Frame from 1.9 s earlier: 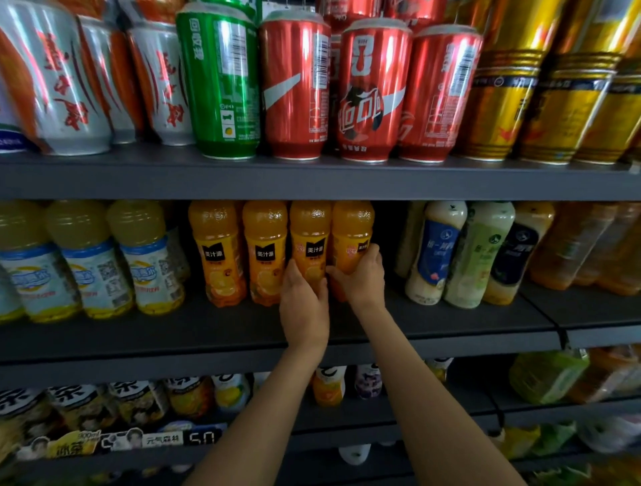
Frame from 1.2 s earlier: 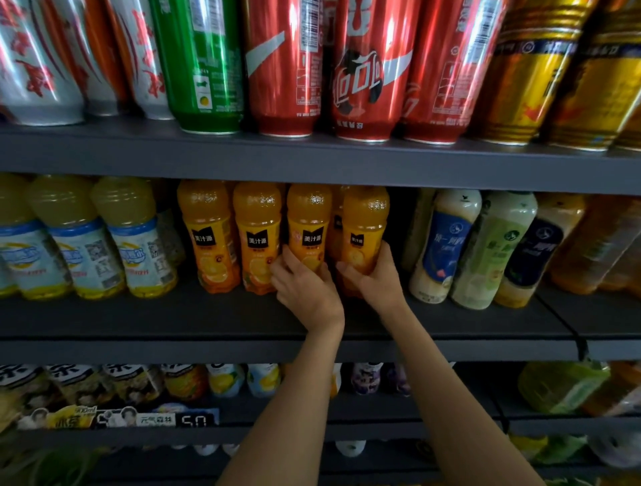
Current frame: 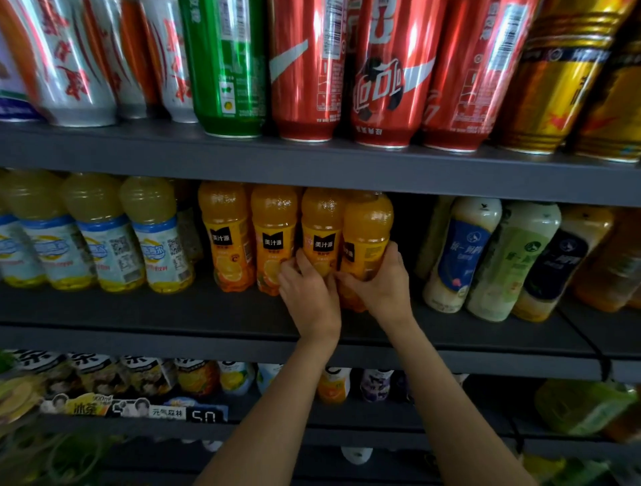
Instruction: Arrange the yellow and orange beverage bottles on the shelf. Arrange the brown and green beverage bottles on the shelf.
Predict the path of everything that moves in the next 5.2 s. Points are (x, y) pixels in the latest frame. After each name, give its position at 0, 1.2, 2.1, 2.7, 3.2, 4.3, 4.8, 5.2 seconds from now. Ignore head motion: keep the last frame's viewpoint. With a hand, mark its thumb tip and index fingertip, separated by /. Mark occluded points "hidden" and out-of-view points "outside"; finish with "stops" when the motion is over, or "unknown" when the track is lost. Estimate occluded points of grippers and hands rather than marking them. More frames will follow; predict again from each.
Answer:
amber tea bottle with white cap: hidden hidden hidden (631, 257) (631, 257) (631, 257) (618, 253) (623, 272)
left hand: (328, 274)/(298, 249) (329, 271)/(294, 246) (281, 276)/(249, 258) (377, 319)/(368, 284) (511, 333)/(509, 297) outside/(632, 266) outside/(591, 262) outside/(589, 283)
right hand: (339, 272)/(374, 243) (339, 273)/(371, 252) (337, 276)/(371, 252) (467, 316)/(502, 292) (621, 348)/outside outside outside outside

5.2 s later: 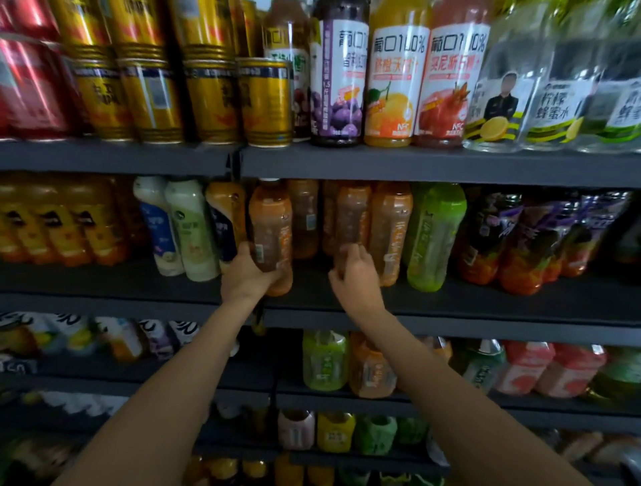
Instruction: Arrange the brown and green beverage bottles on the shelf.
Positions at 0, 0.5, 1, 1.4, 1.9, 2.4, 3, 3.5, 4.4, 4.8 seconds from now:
amber tea bottle with white cap: (271, 236) (271, 235) (264, 235) (264, 236) (261, 235) (261, 233) (270, 229) (291, 224) (285, 215) (285, 215)
amber tea bottle with white cap: (352, 222) (352, 222) (352, 222) (352, 222) (352, 222) (352, 222) (352, 222) (353, 223) (343, 225) (294, 246)
left hand: (289, 262)/(258, 248) (284, 269)/(268, 245) (276, 274)/(263, 246) (276, 273)/(262, 245) (275, 272)/(258, 243) (275, 273)/(261, 246) (285, 268)/(270, 241) (303, 262)/(290, 234) (277, 258)/(269, 242) (314, 263)/(295, 234)
right hand: (335, 266)/(340, 248) (300, 237)/(317, 214) (294, 247)/(311, 227) (290, 244)/(314, 227) (302, 260)/(319, 232) (312, 247)/(320, 233) (308, 243)/(319, 226) (327, 264)/(364, 230) (328, 249)/(360, 230) (282, 286)/(302, 256)

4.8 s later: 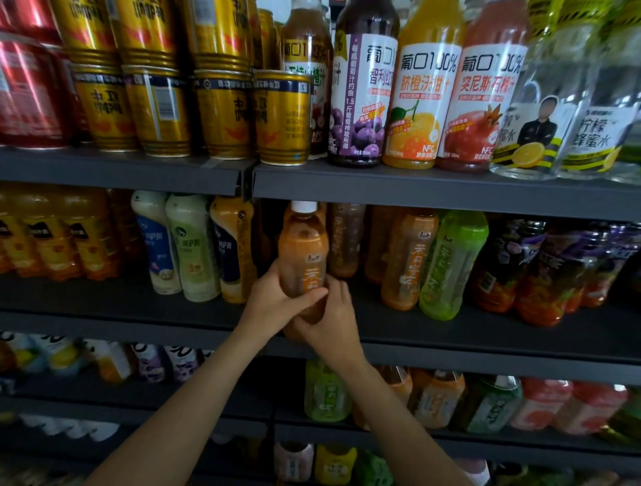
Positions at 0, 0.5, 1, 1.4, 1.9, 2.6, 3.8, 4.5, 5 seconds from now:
amber tea bottle with white cap: (302, 269) (274, 269) (276, 269) (276, 269) (357, 270) (347, 252) (352, 250) stops
amber tea bottle with white cap: (410, 259) (410, 259) (410, 259) (410, 259) (410, 259) (410, 259) (312, 271) (314, 272) (361, 270)
amber tea bottle with white cap: (379, 243) (379, 243) (379, 243) (379, 243) (379, 243) (379, 243) (379, 243) (382, 241) (393, 235)
left hand: (325, 289)/(303, 256) (297, 287)/(277, 255) (298, 286)/(279, 253) (303, 288)/(280, 257) (376, 286)/(349, 253) (313, 283)/(287, 258) (337, 275)/(315, 242) (336, 279)/(314, 241) (376, 298)/(353, 269)
right hand: (288, 313)/(310, 279) (331, 250)/(358, 238) (330, 246)/(360, 238) (323, 256)/(355, 243) (344, 311)/(349, 274) (329, 278)/(350, 259) (366, 272)/(378, 252) (364, 262)/(392, 252) (367, 313)/(369, 280)

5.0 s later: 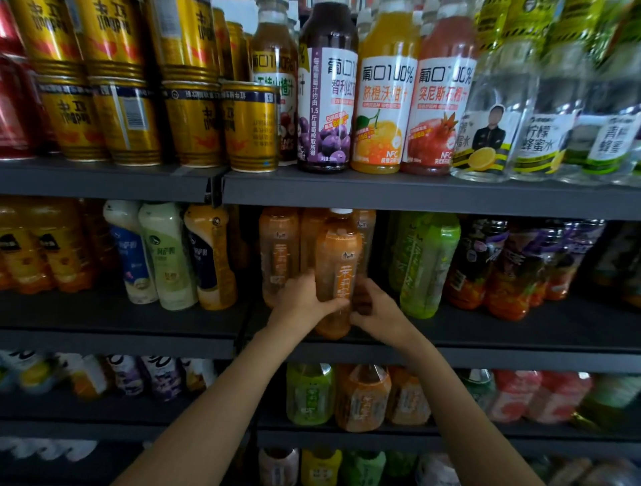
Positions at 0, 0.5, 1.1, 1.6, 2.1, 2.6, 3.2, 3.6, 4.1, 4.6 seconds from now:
amber tea bottle with white cap: (339, 273) (362, 266) (280, 273) stops
amber tea bottle with white cap: (365, 238) (360, 242) (355, 247) (381, 251) (387, 250) stops
left hand: (350, 299)/(328, 272) (326, 283)/(307, 261) (303, 290)/(279, 261) stops
right hand: (343, 314)/(345, 282) (345, 297)/(367, 279) (340, 268)/(366, 248) (363, 265)/(395, 256) (342, 262)/(353, 241) (350, 233)/(356, 231) (341, 257)/(361, 247) (340, 259)/(361, 240) (341, 260)/(357, 242) (339, 251)/(348, 238)

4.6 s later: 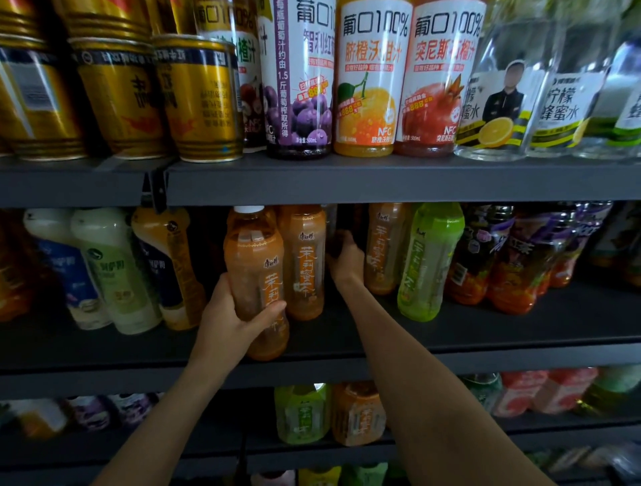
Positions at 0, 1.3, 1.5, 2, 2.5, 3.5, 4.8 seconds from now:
amber tea bottle with white cap: (256, 283) (256, 282) (256, 282) (257, 280) (257, 281) (320, 280) (279, 284)
amber tea bottle with white cap: (387, 248) (387, 248) (387, 248) (387, 245) (360, 245) (357, 238) (343, 244)
left hand: (283, 302)/(255, 264) (284, 302)/(255, 265) (283, 301)/(254, 265) (284, 301)/(255, 266) (282, 301)/(253, 264) (346, 306)/(315, 269) (304, 306)/(278, 267)
right hand: (325, 249)/(334, 233) (328, 253)/(347, 238) (335, 254)/(350, 242) (358, 280)/(394, 256) (344, 269)/(378, 258) (349, 308)/(343, 280) (326, 269)/(351, 248)

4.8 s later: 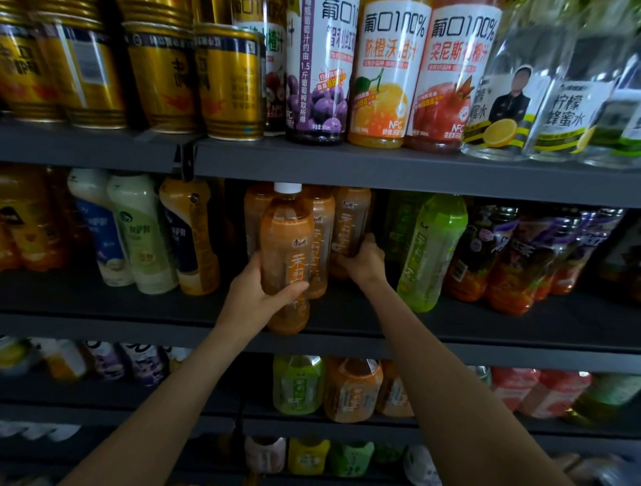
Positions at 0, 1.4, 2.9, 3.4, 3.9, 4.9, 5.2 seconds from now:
amber tea bottle with white cap: (286, 259) (243, 256) stops
amber tea bottle with white cap: (351, 230) (296, 257) stops
amber tea bottle with white cap: (348, 220) (348, 220) (383, 228) (388, 232) (394, 235) stops
left hand: (307, 280)/(287, 244) (273, 282)/(233, 250) (271, 280)/(236, 251) (271, 278)/(236, 249) stops
right hand: (332, 253)/(358, 237) (349, 239)/(361, 233) (361, 256)/(404, 236) unknown

